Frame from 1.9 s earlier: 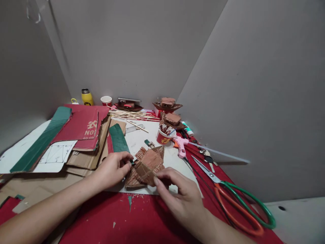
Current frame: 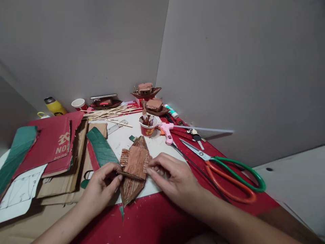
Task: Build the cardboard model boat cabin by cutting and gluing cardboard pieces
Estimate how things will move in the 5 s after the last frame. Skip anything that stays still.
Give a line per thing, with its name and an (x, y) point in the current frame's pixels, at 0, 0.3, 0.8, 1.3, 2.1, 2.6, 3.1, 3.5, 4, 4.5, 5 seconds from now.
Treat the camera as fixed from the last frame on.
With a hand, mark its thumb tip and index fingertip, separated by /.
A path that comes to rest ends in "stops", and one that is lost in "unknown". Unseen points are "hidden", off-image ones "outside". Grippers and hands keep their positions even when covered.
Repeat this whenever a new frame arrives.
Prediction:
small brown and green cardboard piece: (131, 176) (133, 175) (132, 175) (132, 174) (132, 175) (136, 174) (130, 173) (137, 179) (137, 182) (135, 177) (135, 175)
left hand: (122, 175)/(122, 177) (122, 175)/(123, 178) (123, 173)/(123, 177) (122, 173)/(125, 168) (121, 176)/(122, 166) (120, 182)/(132, 168) (112, 177)/(118, 173) (126, 181)/(126, 182) (123, 180)/(126, 179) (124, 177)/(125, 181) (123, 178)/(124, 173)
right hand: (150, 168)/(149, 172) (150, 177)/(148, 179) (145, 177)/(147, 186) (144, 178)/(147, 189) (161, 175)/(159, 175) unknown

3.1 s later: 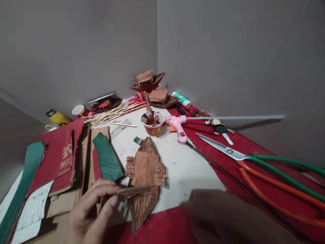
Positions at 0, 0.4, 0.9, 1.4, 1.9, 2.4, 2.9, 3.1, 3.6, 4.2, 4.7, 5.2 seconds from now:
small brown and green cardboard piece: (134, 192) (143, 199) (143, 204) (140, 197) (141, 192) (141, 193) (142, 190) (144, 190) (146, 191) (147, 190) (148, 191) (149, 192)
left hand: (113, 199)/(119, 194) (129, 203)/(130, 203) (126, 201)/(129, 200) (128, 195)/(129, 200) (128, 194)/(129, 188) (128, 195)/(129, 182) (127, 194)/(131, 187) (127, 192)/(131, 187) (133, 191)/(134, 187) (134, 193)/(137, 190) (134, 195)/(139, 192) (132, 197)/(138, 193)

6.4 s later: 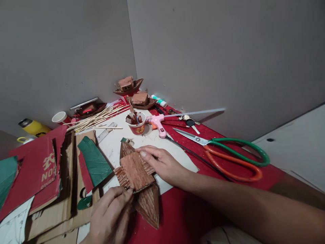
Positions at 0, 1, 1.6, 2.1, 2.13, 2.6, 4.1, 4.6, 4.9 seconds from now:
small brown and green cardboard piece: (142, 189) (137, 189) (135, 189) (132, 190) (133, 189) (134, 188) (137, 183) stops
cardboard model boat with side awnings: (138, 176) (136, 175) (138, 172) (138, 171) (138, 170) (136, 170) (137, 166) stops
left hand: (125, 201)/(132, 194) (123, 199)/(127, 190) (144, 222)/(140, 216) (143, 217)/(138, 216) (143, 217)/(138, 217) (137, 212)/(136, 215) (122, 188)/(125, 181) (123, 189)/(123, 177) (123, 188)/(125, 179)
right hand: (141, 153)/(134, 154) (148, 186)/(152, 190) (146, 181)/(150, 190) (142, 187)/(145, 195) (142, 187)/(145, 195) (143, 185)/(149, 194) (158, 169)/(165, 183) (159, 166)/(163, 176) (156, 168)/(161, 179)

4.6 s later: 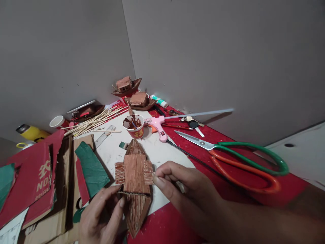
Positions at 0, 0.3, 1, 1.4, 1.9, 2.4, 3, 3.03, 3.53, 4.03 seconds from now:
small brown and green cardboard piece: (134, 194) (134, 195) (129, 211) (136, 240) outside (146, 215) (144, 212) (145, 214) (152, 219) (124, 206)
short green cardboard offcut with red edge: (91, 171) (91, 171) (91, 171) (91, 171) (91, 171) (91, 171) (79, 173) (79, 175) (81, 177) (81, 177)
right hand: (157, 179)/(161, 192) (153, 182)/(159, 196) (154, 196)/(143, 204) (157, 223)/outside outside/(148, 240) (155, 233)/(154, 212) (152, 224)/(156, 211) (152, 225)/(155, 212) (144, 208)/(151, 208) (167, 200)/(171, 212)

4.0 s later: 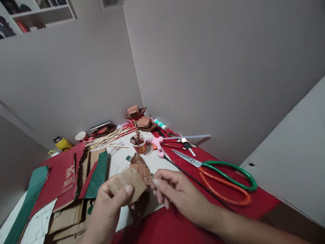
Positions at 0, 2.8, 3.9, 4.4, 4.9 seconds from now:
small brown and green cardboard piece: (129, 185) (98, 209) (106, 231) outside outside
scissors with orange and green handles: (209, 169) hidden hidden hidden (190, 220)
thin red cardboard trimming: hidden hidden hidden (127, 239) (137, 227)
left hand: (133, 185)/(135, 180) (94, 208)/(108, 190) (102, 227)/(122, 211) outside outside

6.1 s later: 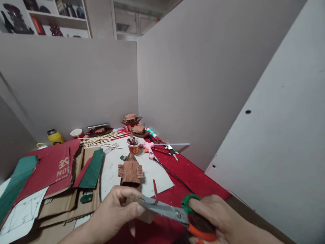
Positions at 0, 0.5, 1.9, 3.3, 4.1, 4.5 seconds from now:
small brown and green cardboard piece: (141, 209) (143, 210) (147, 214) (142, 212) (144, 212) (143, 209)
scissors with orange and green handles: (183, 216) (179, 211) (179, 216) (181, 212) (183, 211) (177, 212)
thin red cardboard trimming: (155, 189) (158, 186) (159, 185) (164, 180) (167, 176) (167, 176)
left hand: (148, 206)/(152, 212) (151, 209)/(158, 221) (154, 210)/(158, 222) (149, 203)/(143, 219) (149, 200)/(152, 212) (155, 207)/(148, 223)
right hand: (185, 232)/(201, 228) (188, 229)/(197, 219) (186, 234)/(200, 222) (190, 227)/(204, 218) (190, 226)/(204, 220) (184, 230)/(192, 218)

